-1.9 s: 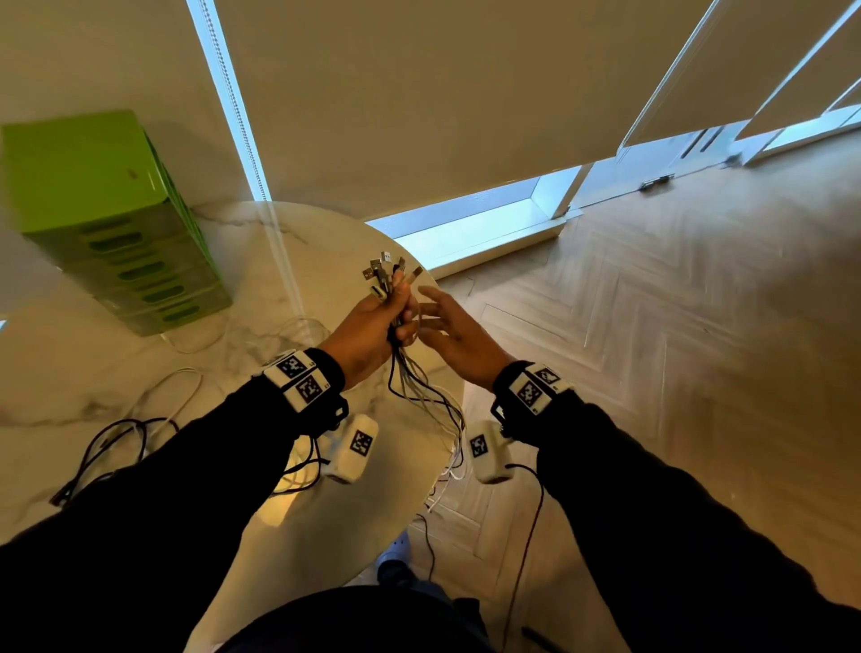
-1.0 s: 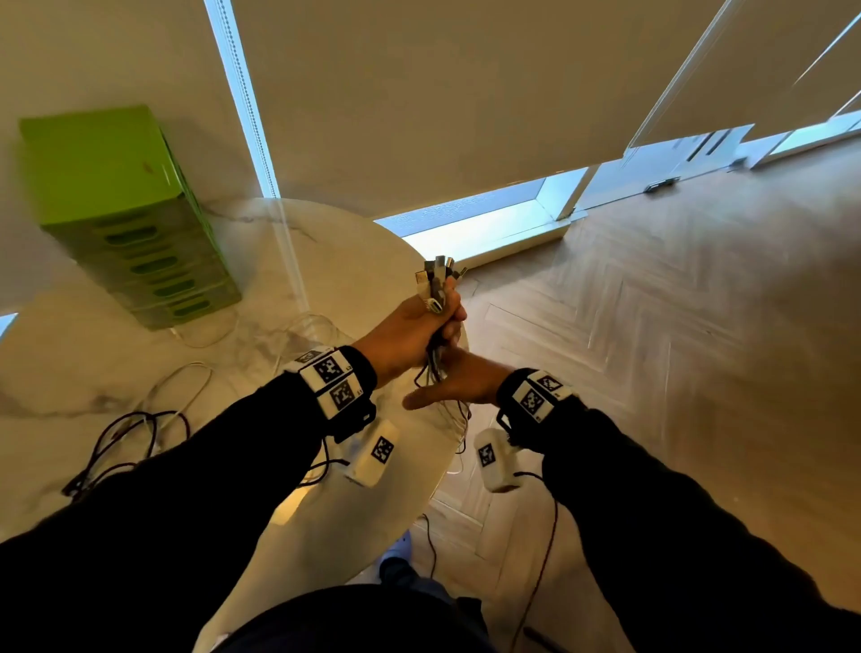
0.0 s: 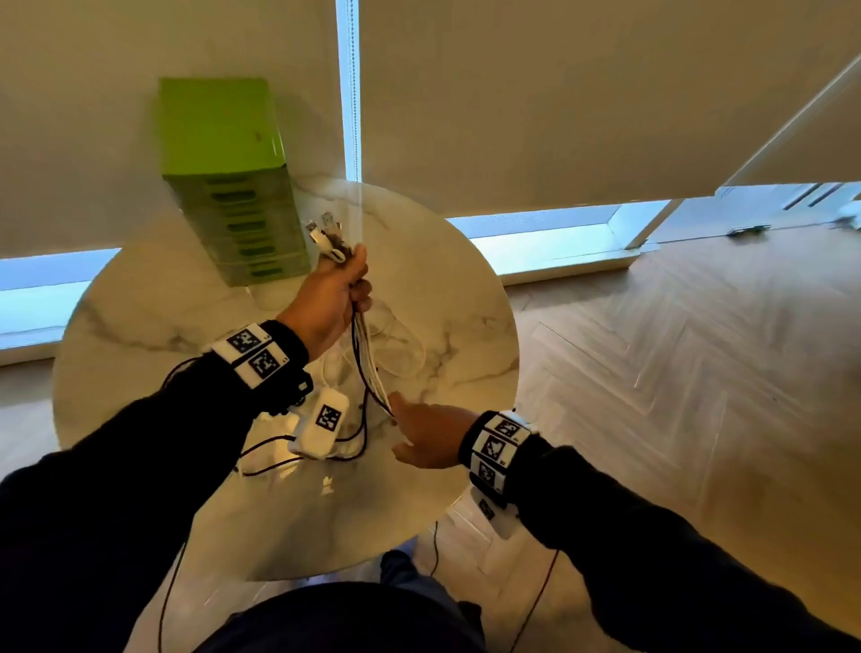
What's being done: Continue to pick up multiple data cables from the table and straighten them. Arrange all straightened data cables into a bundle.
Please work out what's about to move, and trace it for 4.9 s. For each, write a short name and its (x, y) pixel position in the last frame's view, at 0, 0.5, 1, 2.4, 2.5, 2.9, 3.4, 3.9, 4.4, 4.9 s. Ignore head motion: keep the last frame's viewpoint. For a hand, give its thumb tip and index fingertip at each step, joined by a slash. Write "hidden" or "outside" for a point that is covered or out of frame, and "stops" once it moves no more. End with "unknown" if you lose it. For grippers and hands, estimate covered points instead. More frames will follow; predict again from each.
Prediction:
bundle of black and white data cables: (362, 343) (294, 413) (286, 416) (302, 427) (306, 422) (302, 427) (272, 407) (258, 407) (254, 400) (215, 373)
thin white data cable: hidden (337, 338) (265, 308) (294, 327) (290, 349) (313, 393) (289, 357) (298, 327) (279, 321) (274, 335)
left hand: (362, 252)/(354, 260) (241, 323)/(228, 331) (253, 346)/(236, 347) (257, 345)/(257, 343) (268, 340)/(257, 339) (255, 325)/(269, 337) (186, 291)/(209, 301) (216, 270)/(229, 299) (217, 286)/(245, 290) (114, 253)/(150, 265)
right hand: (392, 447)/(392, 404) (366, 361)/(369, 350) (276, 309)/(285, 313) (279, 278)/(281, 290) (267, 309)/(273, 316) (260, 336)/(271, 342) (315, 369)/(329, 385) (294, 298)/(325, 319) (266, 318)/(267, 306) (310, 345)/(332, 364)

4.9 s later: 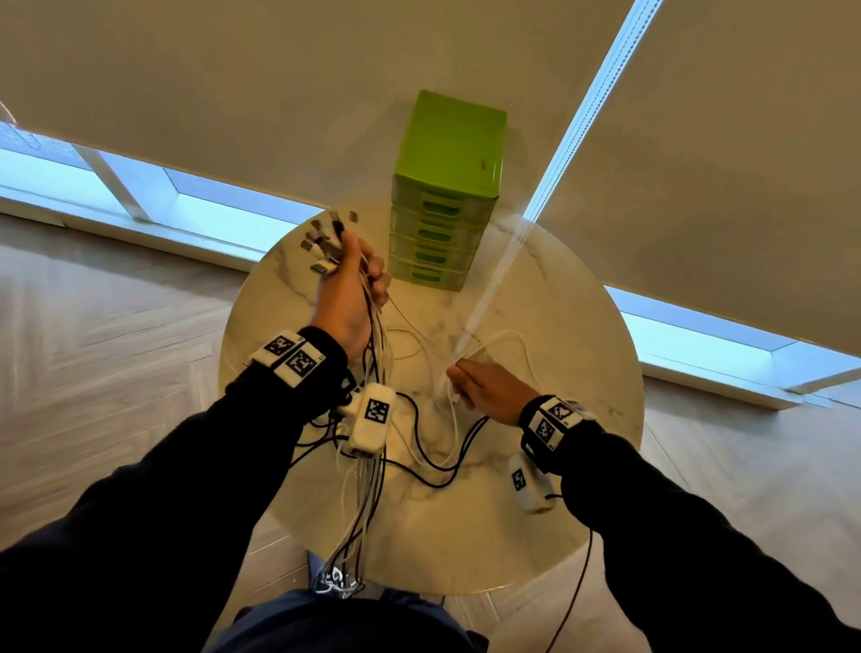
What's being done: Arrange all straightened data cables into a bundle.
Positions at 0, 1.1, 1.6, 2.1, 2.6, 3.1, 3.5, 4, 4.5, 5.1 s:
bundle of black and white data cables: (374, 364) (344, 369) (407, 398) (534, 453) (615, 518) (633, 504) (622, 490) (610, 482) (620, 474) (653, 448)
thin white data cable: (430, 350) (444, 313) (505, 297) (643, 446) (708, 498) (687, 538) (663, 567) (704, 542) (646, 510) hidden
left hand: (348, 233)/(369, 253) (346, 232)/(342, 253) (473, 293)/(459, 308) (645, 378)/(628, 386) (724, 465)/(716, 472) (705, 416)/(699, 449) (694, 400)/(691, 431) (668, 393)/(670, 429) (681, 387)/(669, 422) (738, 393)/(707, 412)
right hand: (449, 368)/(460, 393) (478, 347)/(485, 375) (503, 295)/(496, 303) (640, 484)/(631, 466) (692, 493)/(684, 486) (703, 563)/(690, 578) (643, 472)/(626, 468) (698, 506)/(682, 520) (614, 473)/(624, 423) (652, 491)/(675, 492)

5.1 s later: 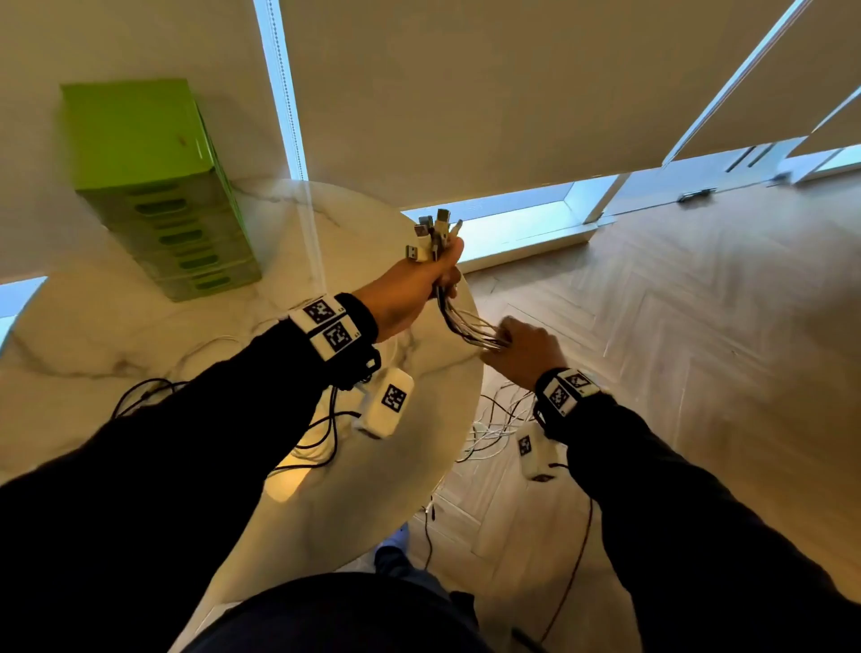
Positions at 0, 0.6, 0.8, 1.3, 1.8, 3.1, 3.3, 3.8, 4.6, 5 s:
bundle of black and white data cables: (455, 318) (604, 314) (621, 322) (609, 350) (477, 344) (281, 406) (283, 398) (295, 379) (211, 401) (248, 410)
thin white data cable: hidden (327, 346) (327, 346) (327, 346) hidden (304, 380) (299, 352) (301, 358) (301, 352) (244, 351)
left hand: (465, 239)/(457, 266) (565, 420)/(572, 399) (556, 319)/(531, 329) (584, 348)/(574, 310) (478, 277)/(482, 315) (237, 331)/(209, 352) (238, 330)/(210, 348) (226, 295)/(251, 298) (10, 279)/(61, 309) (164, 284)/(214, 311)
right hand: (483, 350)/(500, 341) (586, 298)/(611, 320) (633, 303)/(651, 323) (601, 297)/(613, 305) (475, 395)/(493, 386) (302, 373)/(297, 377) (281, 314)/(284, 321) (234, 315)/(232, 306) (327, 315)/(355, 333) (211, 312)/(247, 341)

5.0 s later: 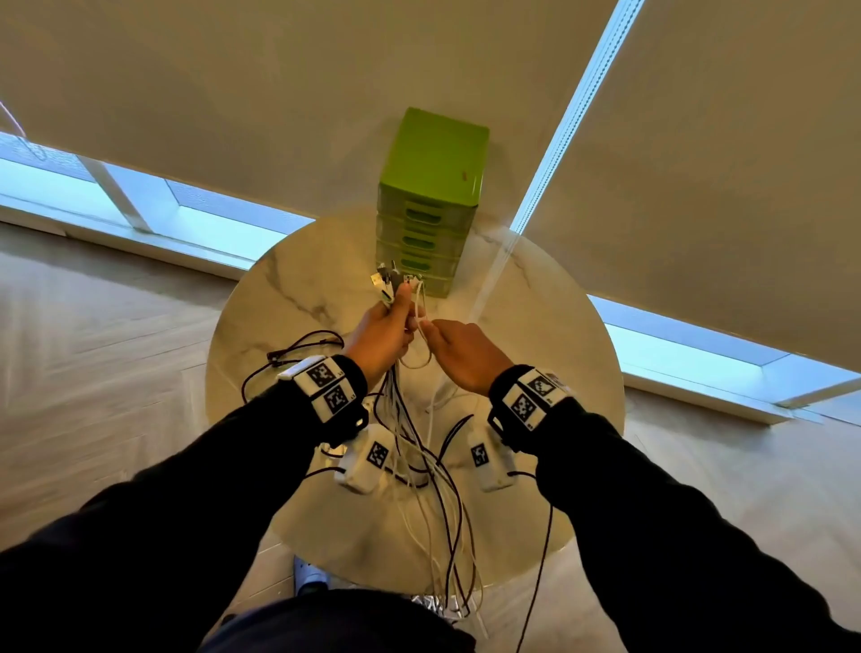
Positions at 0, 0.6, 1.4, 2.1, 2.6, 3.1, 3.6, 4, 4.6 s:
bundle of black and white data cables: (401, 411) (392, 392) (371, 394) (352, 394) (362, 413) (409, 422) (365, 413) (410, 416) (516, 462)
thin white data cable: (424, 361) (425, 330) (400, 322) (399, 325) (401, 292) (464, 348) (436, 336) (457, 356) (630, 447)
left hand: (406, 282)/(422, 318) (374, 258)/(387, 280) (380, 264)/(388, 295) (328, 247)/(335, 276) (366, 264)/(379, 286) (459, 302)/(466, 315) (389, 287)/(396, 295) (454, 299)/(462, 305) (601, 361)/(603, 380)
right hand: (422, 319)/(431, 354) (440, 340)/(450, 371) (399, 271)/(407, 305) (453, 357)/(462, 379) (421, 288)/(421, 307) (468, 326)/(464, 334) (467, 360)/(468, 375) (459, 340)/(467, 299) (657, 472)/(647, 489)

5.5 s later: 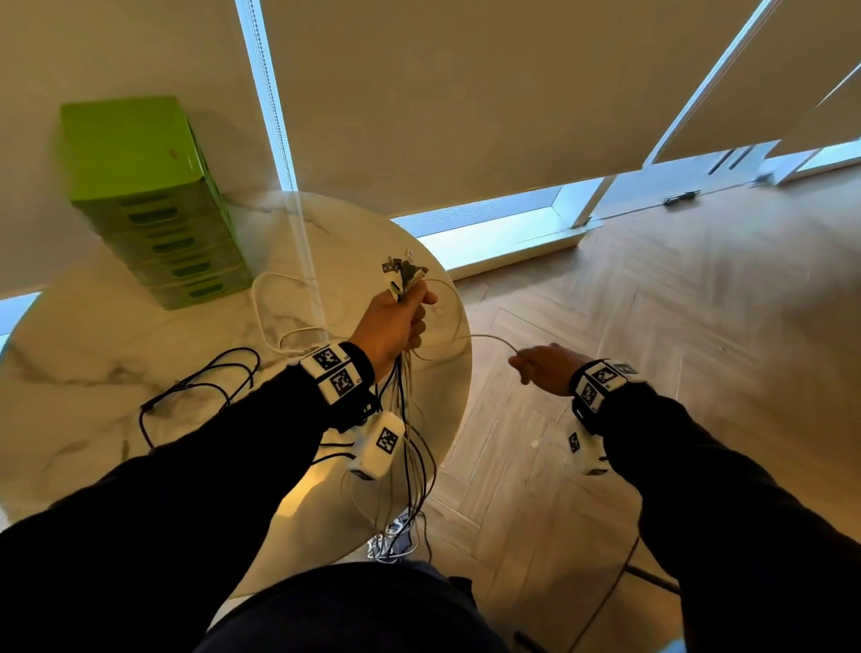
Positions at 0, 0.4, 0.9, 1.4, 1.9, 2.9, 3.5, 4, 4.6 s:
bundle of black and white data cables: (402, 397) (398, 396) (382, 392) (448, 363) (486, 314) (311, 333) (267, 400) (265, 403) (274, 402)
thin white data cable: (484, 337) (447, 337) (471, 391) hidden hidden hidden hidden hidden hidden
thick white data cable: (266, 310) (266, 310) (266, 310) (266, 310) (266, 310) (266, 310) (266, 310) (157, 248) (137, 269)
left hand: (420, 281)/(433, 301) (420, 278)/(435, 298) (373, 268)/(390, 284) (475, 269)/(474, 298) (460, 227)/(463, 247) (266, 248)/(264, 271) (167, 328)/(163, 338) (197, 335)/(189, 347) (223, 334)/(204, 344)
right hand: (511, 359)/(522, 375) (415, 352)/(408, 347) (493, 395)/(506, 404) (407, 399)/(414, 410) (503, 358)/(518, 386) (322, 378)/(349, 382) (293, 331)/(307, 333) (289, 332)/(296, 326) (307, 282)/(319, 275)

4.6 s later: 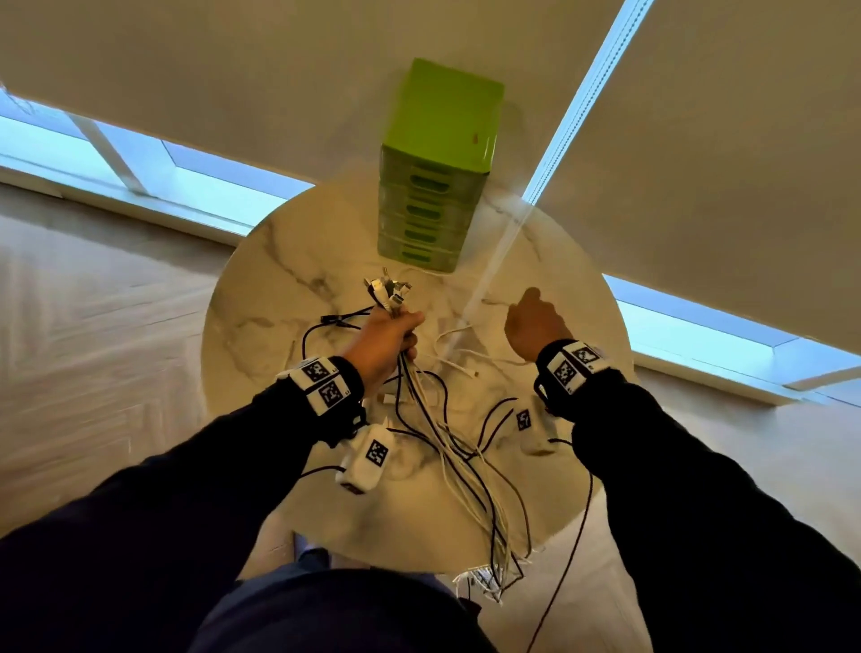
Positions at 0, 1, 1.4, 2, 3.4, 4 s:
bundle of black and white data cables: (424, 404) (430, 385) (395, 358) (397, 382) (385, 382) (362, 353)
left hand: (421, 317)/(405, 318) (422, 279)/(437, 289) (357, 211)/(374, 233) (404, 249)/(424, 290) (384, 252)/(387, 269) (329, 206)/(338, 226)
right hand: (512, 310)/(525, 308) (427, 347)/(431, 359) (479, 373)/(490, 395) (405, 291)/(398, 302) (410, 291)/(414, 313) (455, 337)/(461, 350)

